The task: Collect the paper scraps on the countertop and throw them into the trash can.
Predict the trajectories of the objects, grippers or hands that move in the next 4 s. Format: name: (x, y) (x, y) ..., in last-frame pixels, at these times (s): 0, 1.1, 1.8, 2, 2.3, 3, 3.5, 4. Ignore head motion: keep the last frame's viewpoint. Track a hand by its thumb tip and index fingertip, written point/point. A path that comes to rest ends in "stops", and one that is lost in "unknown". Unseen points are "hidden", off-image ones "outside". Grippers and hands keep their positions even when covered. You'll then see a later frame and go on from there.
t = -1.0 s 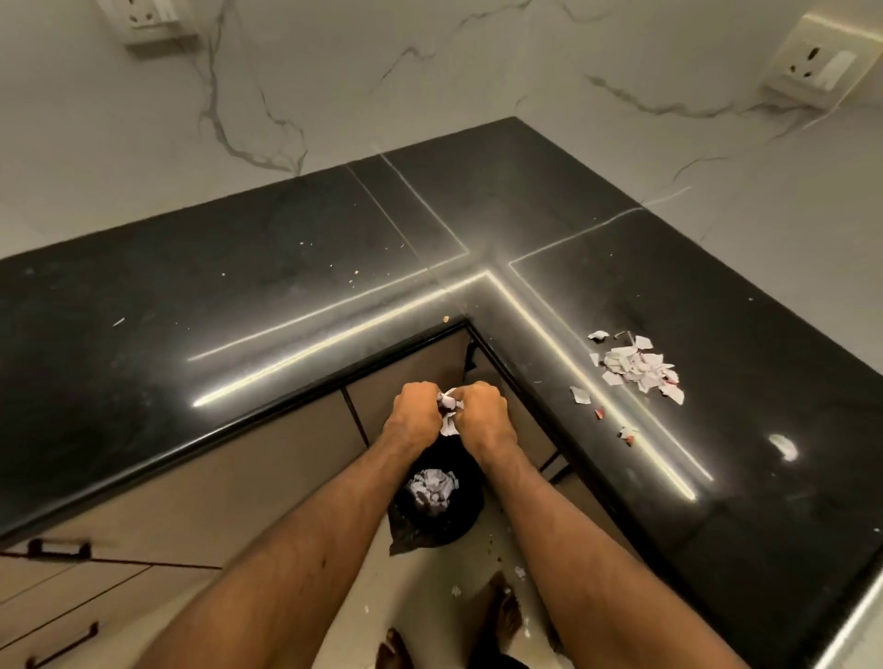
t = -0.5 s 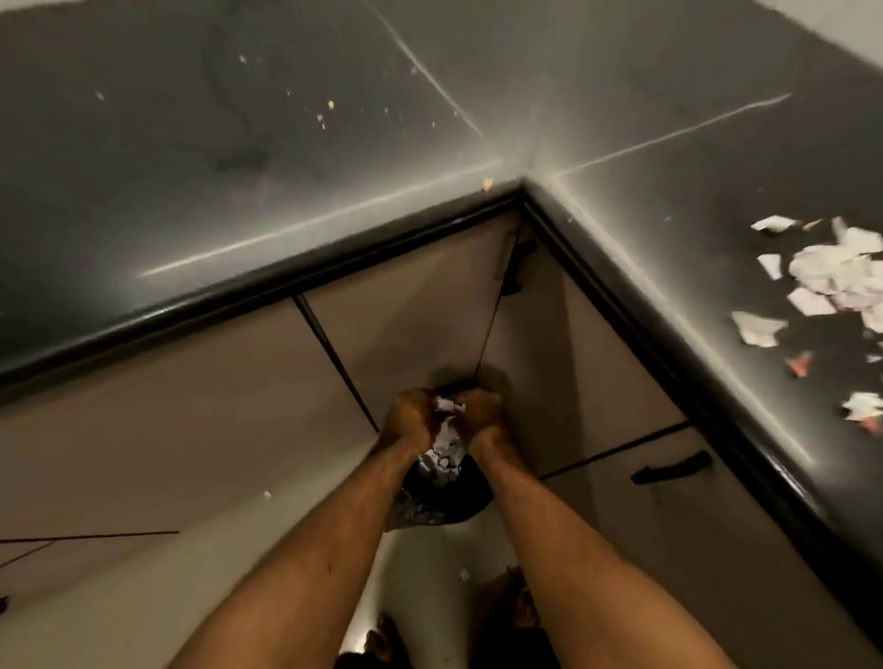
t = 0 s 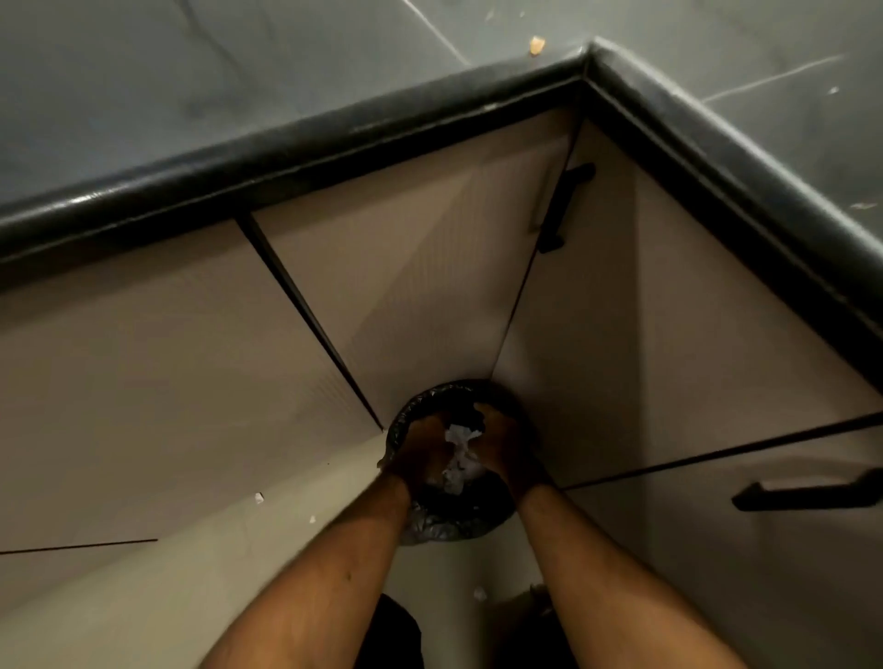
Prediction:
pile of white and reddish paper scraps: outside outside outside outside outside outside (840, 189) outside
left hand: (448, 435)/(445, 418) outside outside outside outside outside outside outside
right hand: (468, 438)/(480, 406) outside outside outside outside outside outside outside

